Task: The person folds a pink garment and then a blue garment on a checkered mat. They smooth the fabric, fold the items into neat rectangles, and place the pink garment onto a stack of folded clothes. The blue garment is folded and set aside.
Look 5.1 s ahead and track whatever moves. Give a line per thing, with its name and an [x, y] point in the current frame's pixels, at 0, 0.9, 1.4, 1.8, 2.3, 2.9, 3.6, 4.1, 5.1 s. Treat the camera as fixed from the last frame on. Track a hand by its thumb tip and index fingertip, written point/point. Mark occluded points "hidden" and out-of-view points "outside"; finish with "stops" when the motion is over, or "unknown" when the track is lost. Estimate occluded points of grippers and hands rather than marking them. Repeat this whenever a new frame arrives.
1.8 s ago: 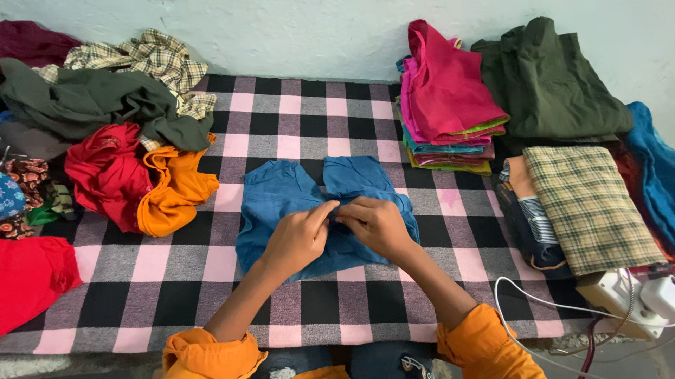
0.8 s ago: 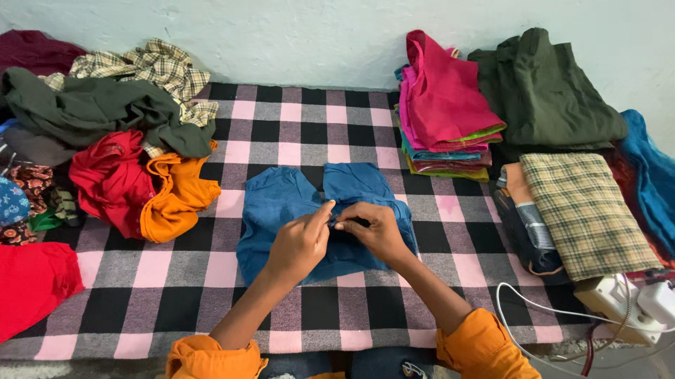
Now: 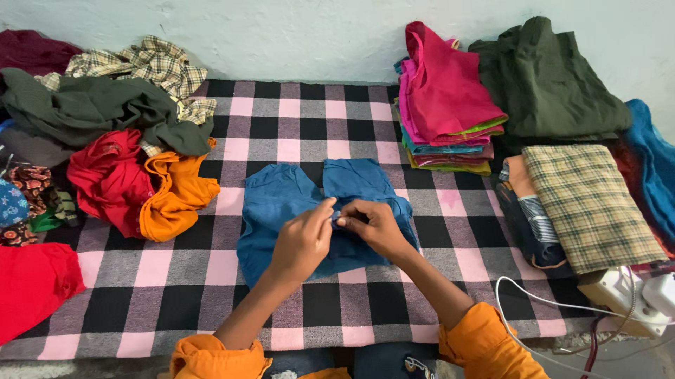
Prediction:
left hand: [328, 219]/[332, 199] [326, 218]/[331, 205] [340, 219]/[346, 206] [324, 210]/[320, 200] [323, 207]/[321, 210] [327, 216]/[329, 211] [327, 217]/[331, 211] [326, 221]/[330, 211] [330, 228]/[331, 219]

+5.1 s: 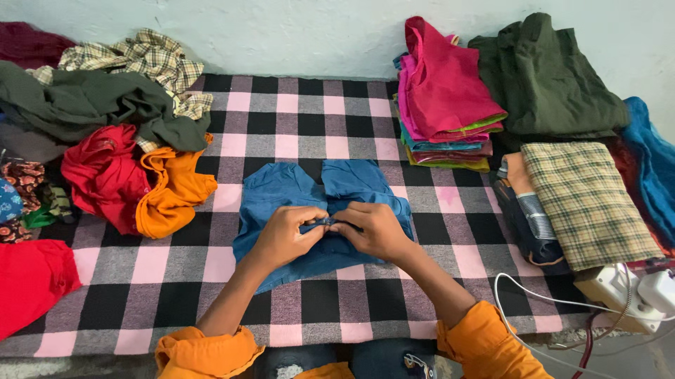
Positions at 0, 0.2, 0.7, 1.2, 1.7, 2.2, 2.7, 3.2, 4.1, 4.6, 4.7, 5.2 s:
blue blouse: [324, 222] [323, 222] [324, 222] [321, 224] [321, 224] [321, 236] [323, 236] [335, 252] [375, 274] [369, 253] [368, 248] [363, 240]
left hand: [325, 228]/[326, 219] [324, 226]/[325, 215] [320, 225]/[318, 215] [305, 212]/[303, 199] [292, 244]/[273, 237] [248, 298]/[246, 288] [250, 296]/[252, 279] [215, 294]/[208, 283] [371, 202]/[363, 165] [367, 167]/[363, 140] [368, 170]/[367, 139] [347, 186]/[358, 129]
right hand: [333, 230]/[335, 219] [333, 229]/[339, 225] [328, 225]/[338, 223] [351, 215]/[355, 192] [392, 231]/[403, 206] [412, 252]/[416, 221] [413, 253]/[413, 234] [446, 248]/[447, 232] [386, 194]/[378, 182] [377, 197]/[380, 138] [376, 213]/[382, 139] [390, 188]/[398, 143]

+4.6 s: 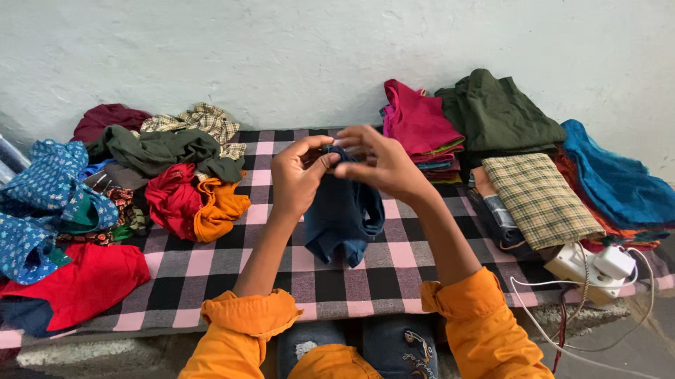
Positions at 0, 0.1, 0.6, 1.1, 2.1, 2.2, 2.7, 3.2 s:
blue blouse: [343, 211] [342, 208] [339, 203] [332, 193] [344, 205] [335, 200] [315, 205] [313, 211]
left hand: [337, 155]/[334, 140] [337, 157]/[335, 138] [326, 168]/[331, 134] [335, 145]/[321, 134] [305, 212]/[305, 217] [300, 191]/[301, 196] [302, 218]/[282, 194] [287, 239]/[266, 206]
right hand: [342, 169]/[344, 138] [345, 182]/[345, 139] [353, 168]/[353, 138] [348, 173]/[356, 141] [383, 135]/[383, 120] [373, 119]/[375, 100] [349, 227]/[347, 209] [346, 238]/[352, 231]

